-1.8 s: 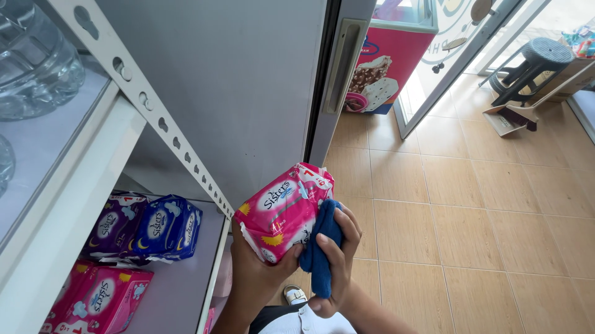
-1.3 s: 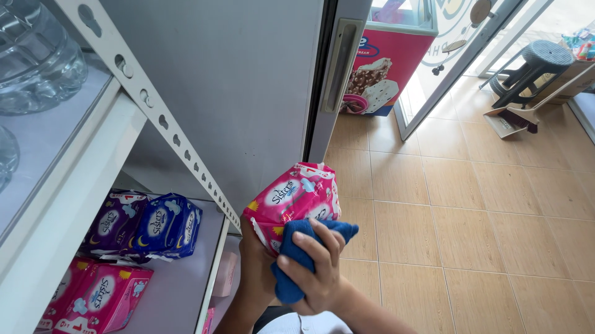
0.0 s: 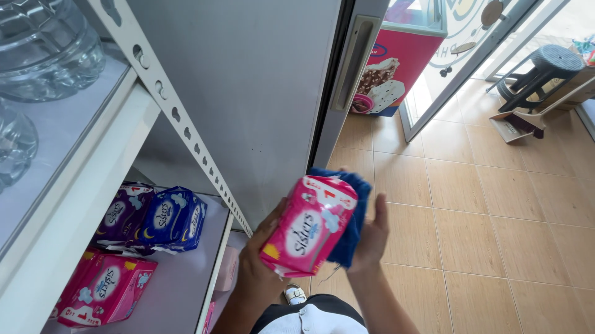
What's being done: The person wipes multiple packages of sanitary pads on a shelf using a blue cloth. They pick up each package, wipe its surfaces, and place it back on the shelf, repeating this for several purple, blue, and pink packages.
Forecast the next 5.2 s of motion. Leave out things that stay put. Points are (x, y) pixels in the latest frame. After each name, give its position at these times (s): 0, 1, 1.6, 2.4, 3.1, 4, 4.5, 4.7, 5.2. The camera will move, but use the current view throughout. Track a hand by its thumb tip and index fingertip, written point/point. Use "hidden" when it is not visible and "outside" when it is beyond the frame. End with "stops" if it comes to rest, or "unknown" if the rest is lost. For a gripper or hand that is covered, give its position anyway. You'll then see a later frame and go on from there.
blue cloth: (351, 215) (305, 255) (359, 220) (312, 266) (306, 246) (333, 207) (276, 277) (290, 226) (255, 283)
pink Sisters pad package: (309, 225) (316, 205) (304, 252) (299, 237) (302, 213) (299, 238) (251, 237) (238, 267) (205, 287)
left hand: (311, 261)/(281, 213) (315, 250)/(296, 210) (295, 263)/(287, 218) (294, 262)/(273, 217) (305, 250)/(271, 212) (271, 242)/(255, 211) (269, 263)/(236, 223) (255, 282)/(229, 243) (161, 320)/(163, 285)
right hand: (381, 194)/(337, 176) (282, 289)/(277, 256) (373, 235)/(337, 201) (344, 227)/(311, 212) (282, 274)/(293, 242) (345, 237)/(313, 187) (262, 300)/(265, 267) (287, 235)/(281, 195) (236, 242)/(213, 247)

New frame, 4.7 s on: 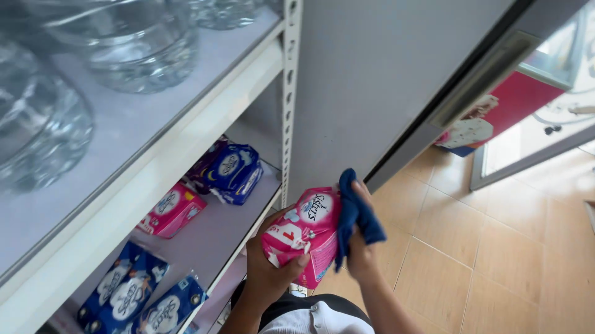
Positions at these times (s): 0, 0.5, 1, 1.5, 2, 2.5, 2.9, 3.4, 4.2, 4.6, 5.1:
blue cloth: (355, 218) (295, 260) (252, 213) (234, 224) (227, 255) (207, 230) (241, 267) (293, 201) (309, 216) (298, 260) (312, 210)
pink Sisters pad package: (302, 236) (268, 238) (209, 238) (207, 232) (201, 238) (189, 241) (180, 229) stops
pink Sisters pad package: (172, 211) (172, 211) (172, 211) (172, 211) (164, 217) (131, 257) (226, 223) (258, 233) (273, 226) (265, 228) (310, 262)
left hand: (308, 256)/(292, 213) (218, 256)/(221, 229) (208, 249)/(172, 256) (161, 256)/(138, 243) (164, 239)/(133, 229) (138, 284)/(66, 307) (232, 251)/(183, 248) (262, 260)/(228, 243) (259, 252)/(239, 232) (285, 261)/(231, 232) (286, 305)/(261, 232)
right hand: (351, 225)/(355, 187) (291, 216)/(268, 213) (242, 229)/(236, 210) (238, 237)/(231, 205) (235, 263)/(221, 236) (219, 237)/(199, 213) (234, 290)/(222, 257) (285, 198)/(266, 182) (299, 238)/(288, 187) (298, 275)/(286, 236) (296, 227)/(288, 215)

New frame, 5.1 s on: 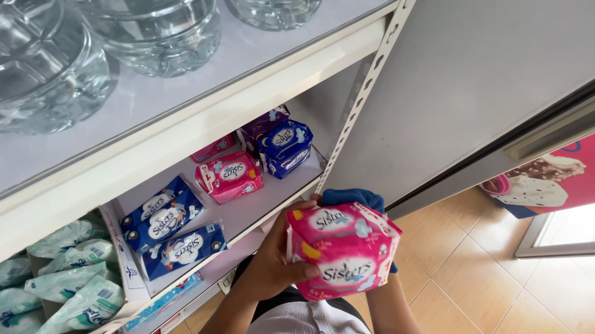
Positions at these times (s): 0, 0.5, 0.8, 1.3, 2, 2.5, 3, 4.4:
blue cloth: (358, 202) (389, 211) (320, 223) (366, 211) (316, 258) (373, 228) (414, 234) (394, 216)
pink Sisters pad package: (340, 249) (319, 208) (318, 197) (299, 200) (298, 197) (341, 201) (363, 248) (328, 224)
left hand: (318, 271)/(310, 201) (323, 235)/(285, 180) (313, 226)/(298, 200) (282, 201)/(277, 187) (287, 202)/(266, 186) (349, 231)/(316, 191) (360, 253)/(346, 194) (327, 250)/(306, 206)
right hand: (339, 211)/(332, 199) (386, 214)/(402, 184) (307, 240)/(302, 213) (374, 213)/(385, 183) (310, 272)/(316, 243) (351, 222)/(372, 213) (422, 230)/(405, 212) (389, 215)/(394, 188)

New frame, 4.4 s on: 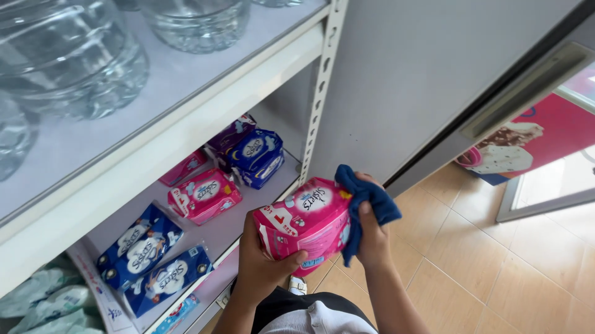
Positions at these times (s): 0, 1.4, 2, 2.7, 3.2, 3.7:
blue cloth: (365, 206) (390, 224) (431, 234) (340, 219) (274, 218) (261, 207)
pink Sisters pad package: (303, 225) (360, 254) (352, 201) (292, 205) (240, 215) (232, 212)
left hand: (306, 251)/(280, 212) (345, 231)/(364, 202) (349, 224)/(337, 187) (302, 221)/(274, 200) (254, 231)/(225, 225) (247, 231)/(204, 206)
right hand: (360, 206)/(361, 179) (407, 241)/(376, 219) (433, 242)/(426, 217) (339, 215)/(337, 199) (265, 229)/(262, 200) (261, 223)/(251, 202)

